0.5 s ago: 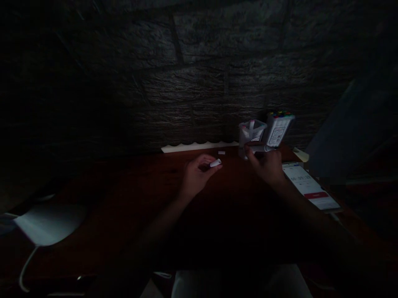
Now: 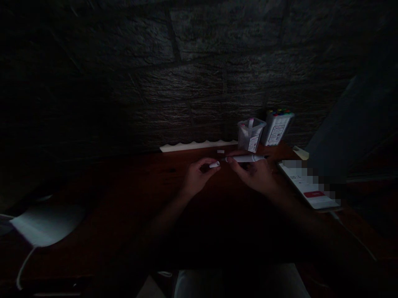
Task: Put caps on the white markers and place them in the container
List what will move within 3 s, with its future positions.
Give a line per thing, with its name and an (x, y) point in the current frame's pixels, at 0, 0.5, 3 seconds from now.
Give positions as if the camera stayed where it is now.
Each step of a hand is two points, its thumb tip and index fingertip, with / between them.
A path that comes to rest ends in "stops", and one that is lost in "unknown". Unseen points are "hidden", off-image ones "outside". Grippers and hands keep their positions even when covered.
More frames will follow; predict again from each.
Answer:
white marker: (246, 159) (255, 151) (223, 161)
white marker cap: (214, 165) (213, 163) (223, 176)
left hand: (220, 168)/(219, 163) (218, 166)/(216, 161) (225, 175)/(223, 174)
right hand: (231, 162)/(228, 158) (240, 152)/(237, 151) unknown

